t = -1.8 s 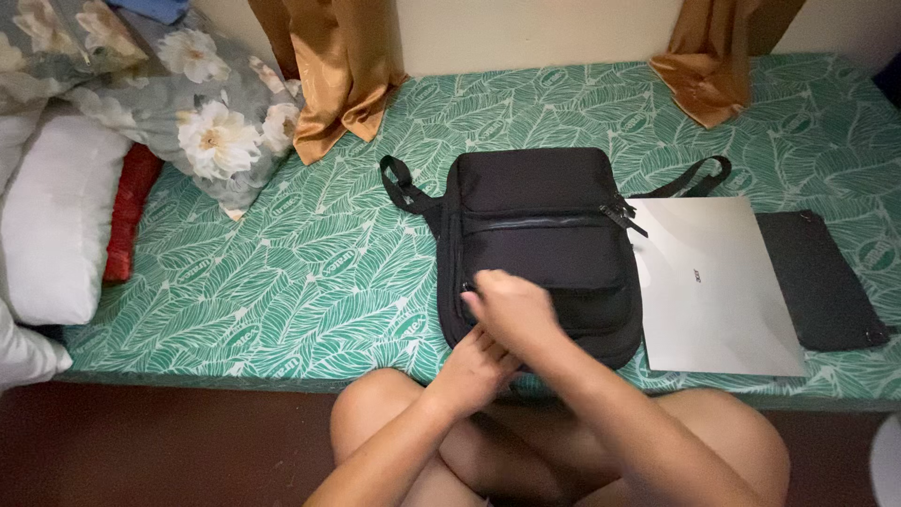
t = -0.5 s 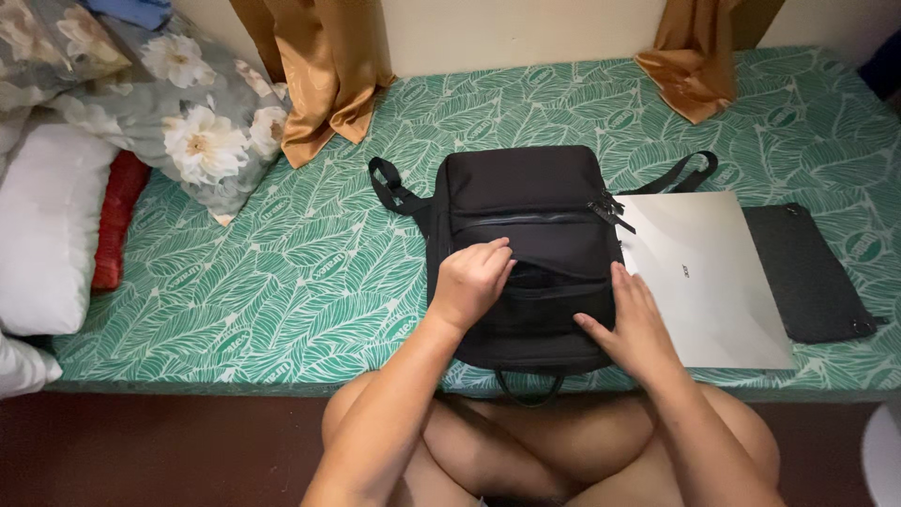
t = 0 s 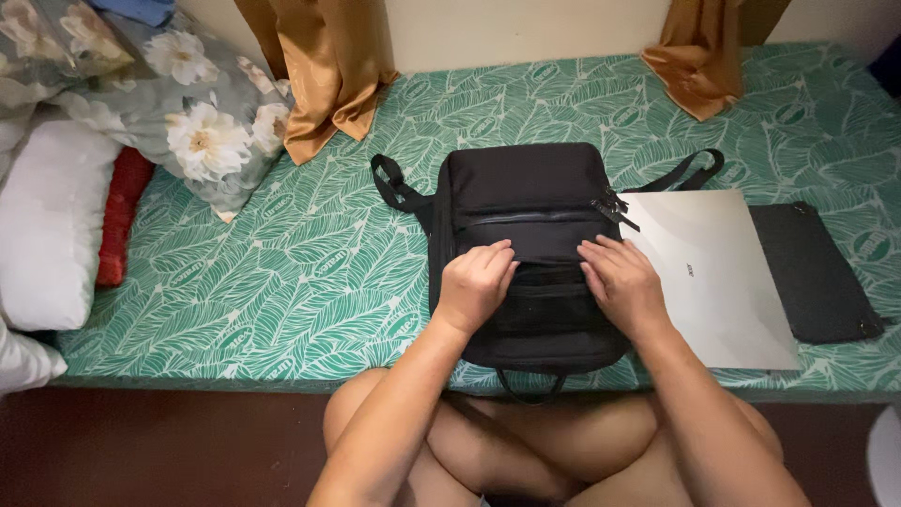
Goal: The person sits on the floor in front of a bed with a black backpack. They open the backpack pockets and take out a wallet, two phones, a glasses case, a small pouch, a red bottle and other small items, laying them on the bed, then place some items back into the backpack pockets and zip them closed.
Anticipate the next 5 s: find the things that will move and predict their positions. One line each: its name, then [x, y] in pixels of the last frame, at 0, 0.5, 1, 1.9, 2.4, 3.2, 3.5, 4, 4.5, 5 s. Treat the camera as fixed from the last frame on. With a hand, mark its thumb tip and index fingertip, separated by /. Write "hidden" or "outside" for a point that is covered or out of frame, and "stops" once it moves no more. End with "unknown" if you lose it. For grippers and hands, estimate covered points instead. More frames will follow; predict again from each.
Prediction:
black leather pouch: hidden hidden hidden [530, 307] [542, 305] [336, 264] [273, 281] [280, 290] [276, 299] [276, 299]
left hand: [514, 263]/[510, 253] [533, 289]/[535, 280] [530, 286]/[529, 282] [540, 351]/[508, 313] [544, 352]/[522, 297] [342, 295]/[309, 275] [285, 297]/[248, 291] [310, 294]/[263, 280] [546, 303]/[553, 277] [553, 269]/[532, 263]

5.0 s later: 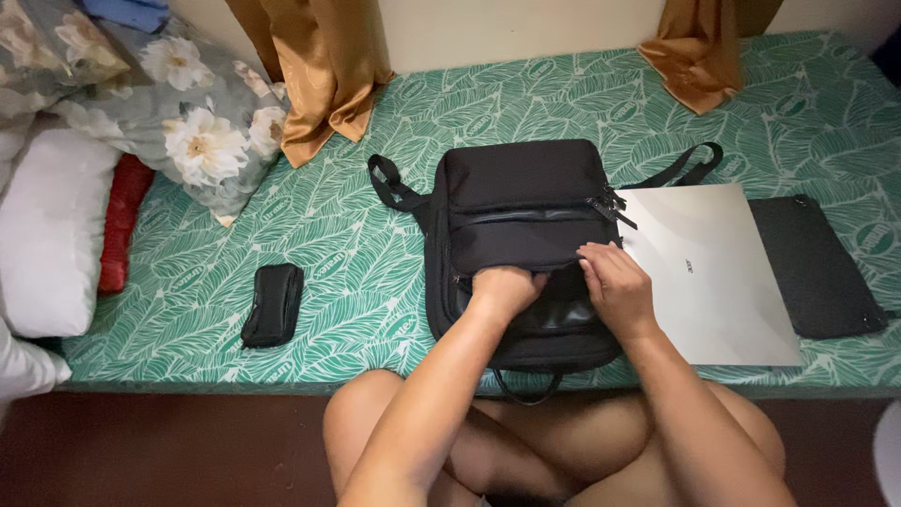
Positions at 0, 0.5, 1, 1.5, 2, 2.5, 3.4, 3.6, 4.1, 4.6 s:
black phone with blue edge: hidden hidden [511, 317] [331, 293] [323, 310] stops
left hand: [549, 270]/[528, 264] [550, 303]/[535, 266] [507, 351]/[493, 290] [351, 310]/[310, 285] [348, 315]/[307, 303] [383, 308]/[367, 288] [546, 279]/[522, 245] [549, 288]/[530, 242] [555, 310]/[528, 285] [463, 376]/[428, 324]

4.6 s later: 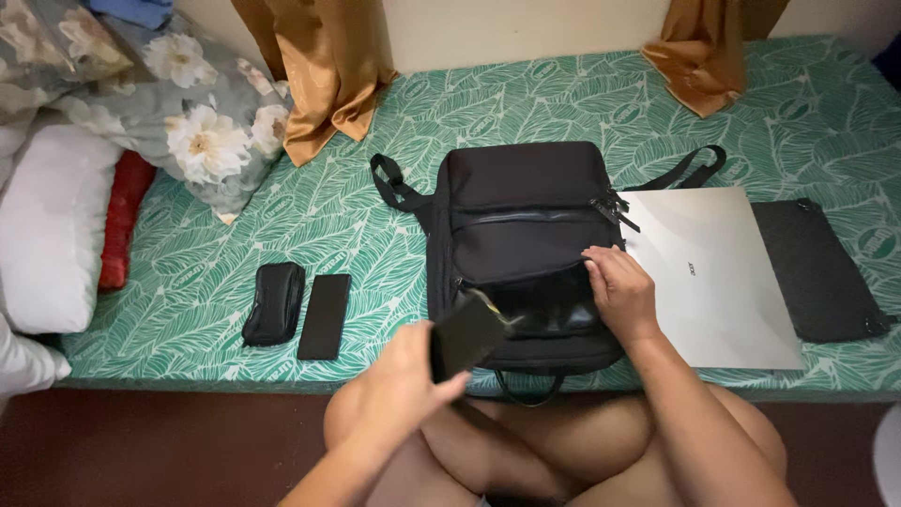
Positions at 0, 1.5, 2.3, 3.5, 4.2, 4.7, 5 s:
phone in amber case: [462, 338] [374, 305] stops
left hand: [466, 374]/[432, 322] [488, 291]/[507, 262] [505, 304]/[504, 274] [505, 306]/[503, 273] [497, 229]/[493, 194] stops
right hand: [589, 259]/[587, 253] [583, 277]/[582, 267] [586, 225]/[598, 222] [529, 266]/[536, 228] [528, 271]/[537, 235] [509, 229]/[516, 205] [516, 227]/[527, 212]

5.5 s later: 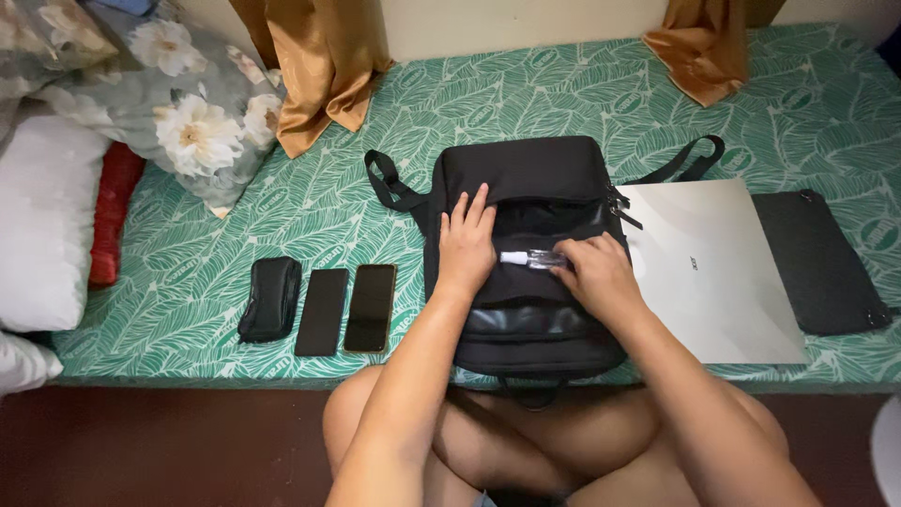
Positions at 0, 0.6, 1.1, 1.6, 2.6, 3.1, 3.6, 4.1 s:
small clear spray bottle: [535, 259] [514, 257] [308, 212] [318, 228] stops
beige glasses case: hidden hidden hidden hidden hidden hidden [519, 213] [538, 259]
left hand: [484, 230]/[491, 207] [489, 269]/[485, 259] [310, 229]/[297, 230] [314, 246]/[305, 253] [484, 287]/[466, 249] stops
right hand: [552, 272]/[558, 253] [555, 263]/[567, 231] [562, 262]/[565, 245] [561, 260]/[563, 247] [560, 261]/[563, 249] [516, 214]/[527, 205] [512, 230]/[538, 203] [561, 287]/[568, 240]

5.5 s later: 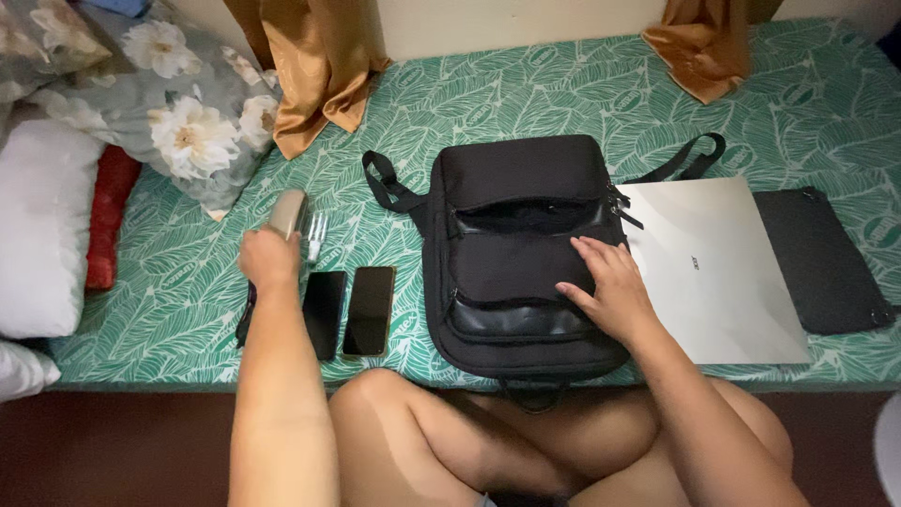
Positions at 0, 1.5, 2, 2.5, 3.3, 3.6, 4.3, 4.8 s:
square pink makeup compact: hidden hidden hidden hidden [523, 266] [523, 266] [521, 266] [370, 224]
left hand: [297, 236]/[271, 237] [497, 295]/[478, 256] [495, 298]/[477, 265] [496, 297]/[471, 261] [504, 304]/[462, 254] [502, 296]/[471, 247] [517, 296]/[520, 240] [389, 231]/[352, 214]
right hand: [560, 287]/[575, 239] [559, 281]/[573, 243] [533, 211]/[549, 196] [521, 205]/[534, 193] [577, 273]/[581, 234] [585, 276]/[583, 246] stops

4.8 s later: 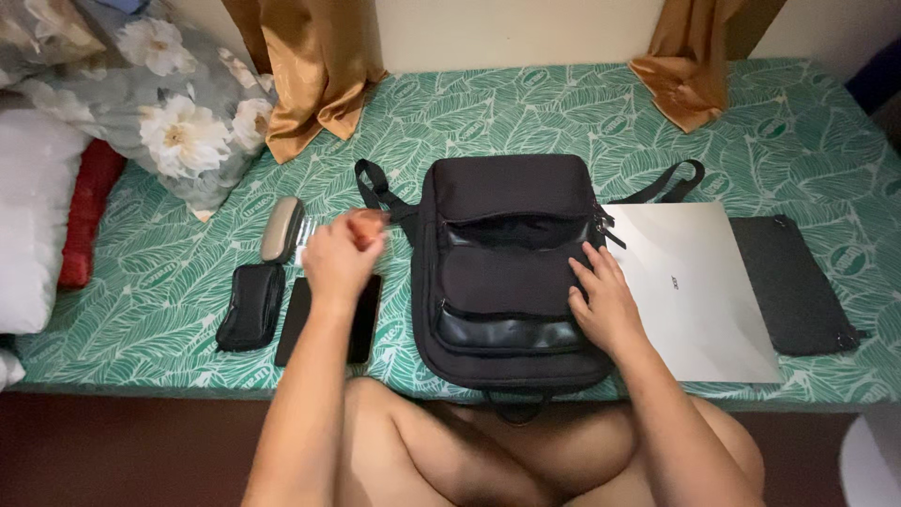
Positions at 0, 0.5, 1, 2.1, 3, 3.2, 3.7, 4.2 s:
square pink makeup compact: [366, 228] [333, 242] stops
red bottle: hidden hidden hidden [518, 223] [540, 279] [509, 263] [377, 215] [374, 215]
left hand: [384, 236]/[348, 217] [355, 248]/[313, 240] [452, 275]/[417, 243] [476, 307]/[452, 266] [518, 294]/[515, 276] [489, 293]/[478, 277] [387, 228]/[366, 233] [399, 240]/[370, 233]
right hand: [573, 289]/[570, 260] [573, 288]/[571, 258] [576, 288]/[573, 258] [513, 224]/[529, 222] [556, 292]/[566, 248] [585, 271]/[597, 235] [575, 283]/[587, 248] [574, 282]/[586, 248]

